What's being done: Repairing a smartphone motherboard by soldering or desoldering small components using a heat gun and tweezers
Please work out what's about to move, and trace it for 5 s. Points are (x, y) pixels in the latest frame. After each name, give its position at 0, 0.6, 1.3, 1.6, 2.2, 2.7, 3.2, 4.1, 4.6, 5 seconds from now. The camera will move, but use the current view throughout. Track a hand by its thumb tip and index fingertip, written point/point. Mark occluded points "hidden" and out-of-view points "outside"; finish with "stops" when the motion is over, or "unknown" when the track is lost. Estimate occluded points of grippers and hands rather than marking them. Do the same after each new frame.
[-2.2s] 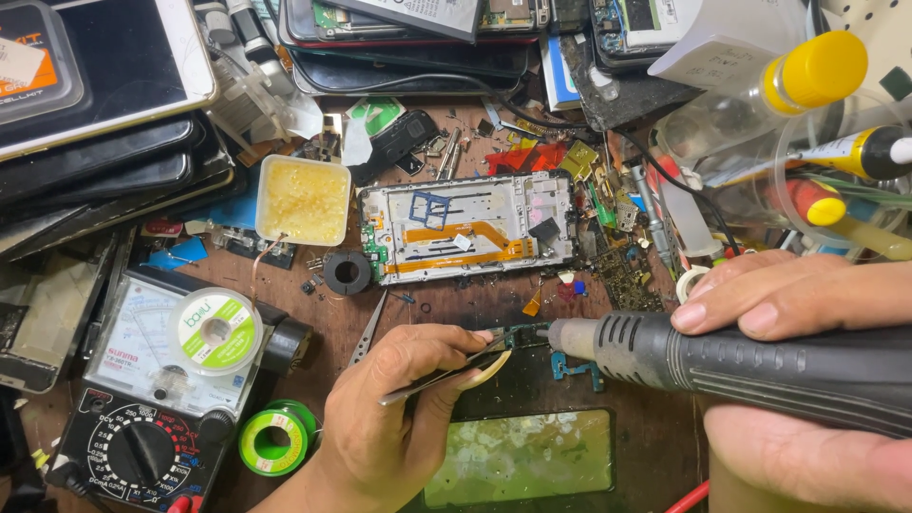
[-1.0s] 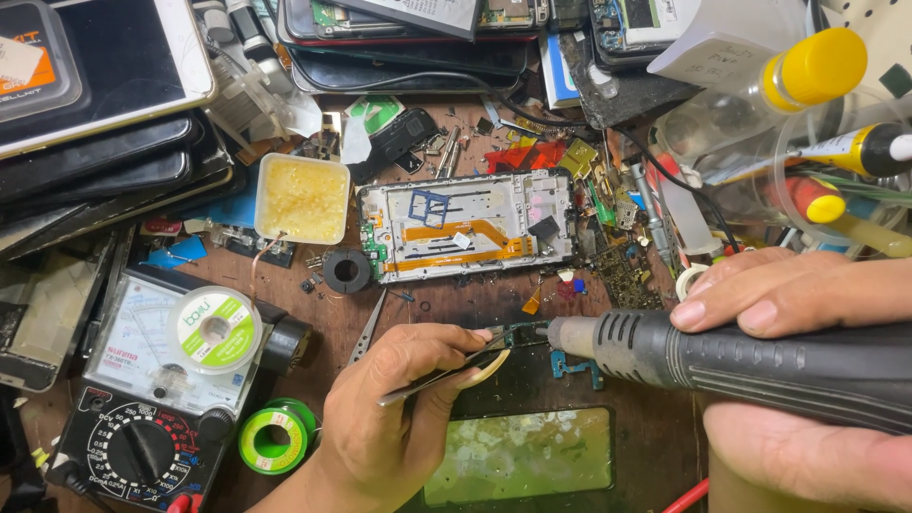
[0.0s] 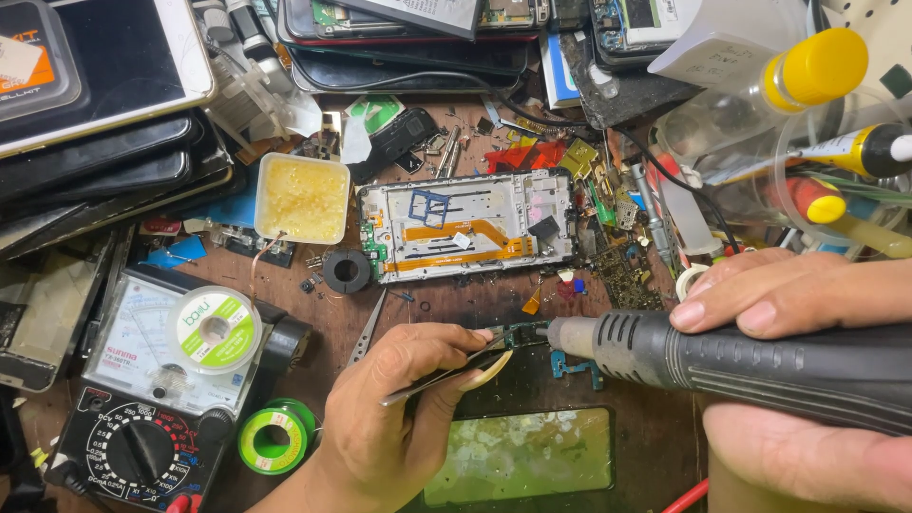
black hot air gun: (762, 365) (761, 367) (792, 398) (822, 457) outside outside outside outside outside outside
metal tweezers: (443, 372) (424, 372) (432, 374) (430, 383) (442, 418) (462, 408) (454, 386) stops
left hand: (466, 370)/(455, 364) (448, 364)/(441, 364) (454, 375)/(445, 366) (453, 382)/(442, 373) (455, 415)/(448, 428) (467, 403)/(465, 413) (465, 383)/(455, 391) (471, 388)/(458, 390) stops
right hand: outside/(774, 322) outside/(767, 318) outside/(774, 323) outside/(903, 308) outside outside outside (889, 493)/outside outside outside

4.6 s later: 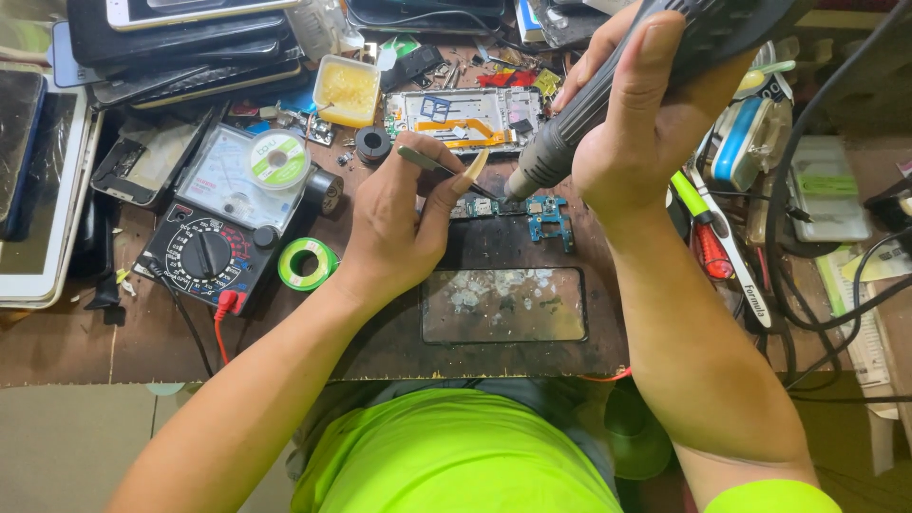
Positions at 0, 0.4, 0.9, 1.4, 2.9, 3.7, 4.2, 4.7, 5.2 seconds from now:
black hot air gun: (684, 36) (683, 35) (708, 6) outside (711, 9) (711, 4) (708, 1) (710, 5) outside
right hand: (655, 26)/outside (651, 29)/outside (668, 21)/(673, 12) (667, 21)/outside (670, 24)/outside (670, 22)/outside (677, 23)/outside (674, 25)/outside (680, 17)/outside

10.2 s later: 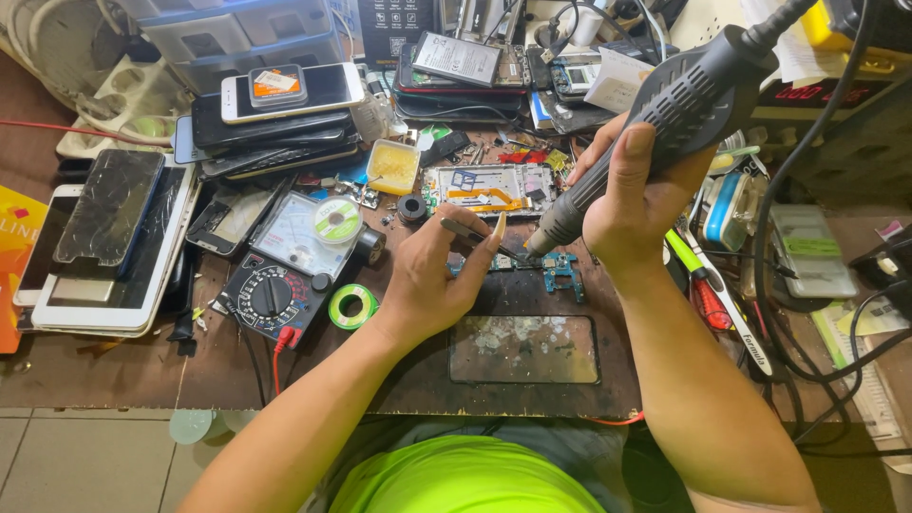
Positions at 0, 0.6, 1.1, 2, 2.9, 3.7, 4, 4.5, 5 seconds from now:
right hand: (638, 131)/(665, 92) (638, 132)/(663, 84) (635, 134)/(661, 99) (636, 134)/(637, 126) (636, 134)/(650, 108) (641, 132)/(649, 117) (640, 131)/(650, 114) (640, 130)/(651, 116) (642, 130)/(659, 104)

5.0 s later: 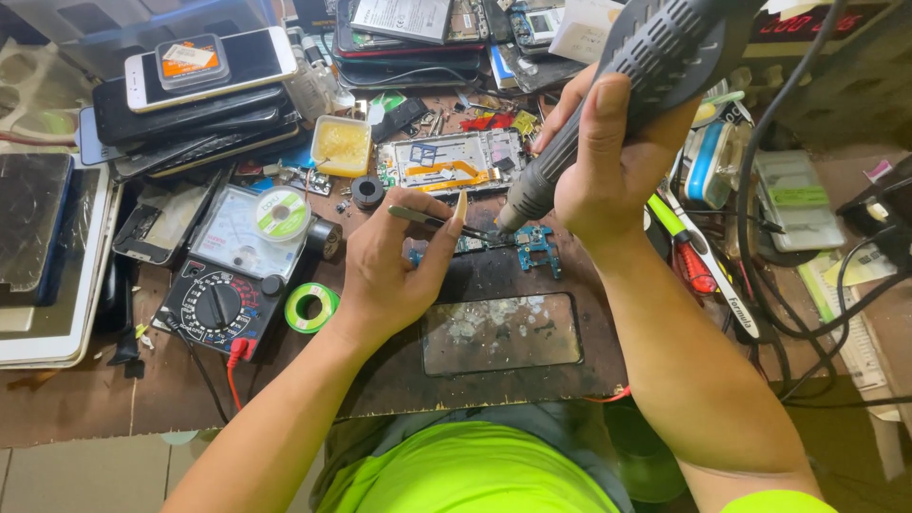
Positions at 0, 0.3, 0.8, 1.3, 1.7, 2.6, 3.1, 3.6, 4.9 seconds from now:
black hot air gun: (638, 71) (643, 60) (616, 79) (599, 90) (593, 106) (582, 105) stops
metal tweezers: (439, 222) (433, 215) (430, 213) (430, 202) (429, 203) (430, 202) (431, 202) (424, 203) (434, 209)
left hand: (456, 222)/(441, 218) (453, 214)/(437, 209) (451, 215)/(436, 200) (453, 206)/(438, 193) (454, 205)/(438, 194) (455, 203)/(442, 195) (454, 204)/(442, 195) (449, 202)/(437, 195) (457, 210)/(444, 201)
right hand: (607, 88)/(626, 53) (635, 68)/(630, 49) (634, 48)/(631, 29) (639, 46)/(649, 19) (637, 62)/(636, 43) (615, 53)/(606, 106) stops

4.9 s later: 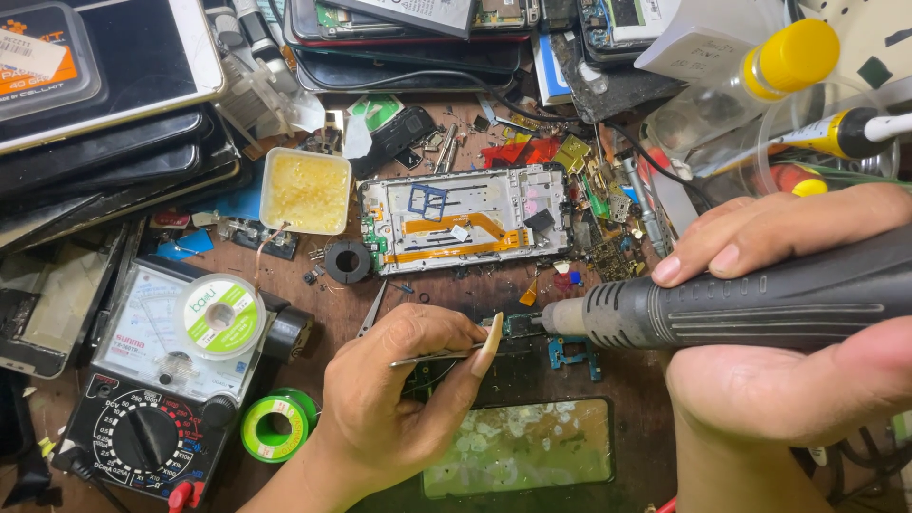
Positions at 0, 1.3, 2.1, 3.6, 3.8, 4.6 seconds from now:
metal tweezers: (447, 353) (434, 351) (428, 342) (445, 352) stops
left hand: (481, 353)/(464, 346) (468, 349)/(452, 339) (461, 339)/(445, 327) (479, 350)/(462, 342) stops

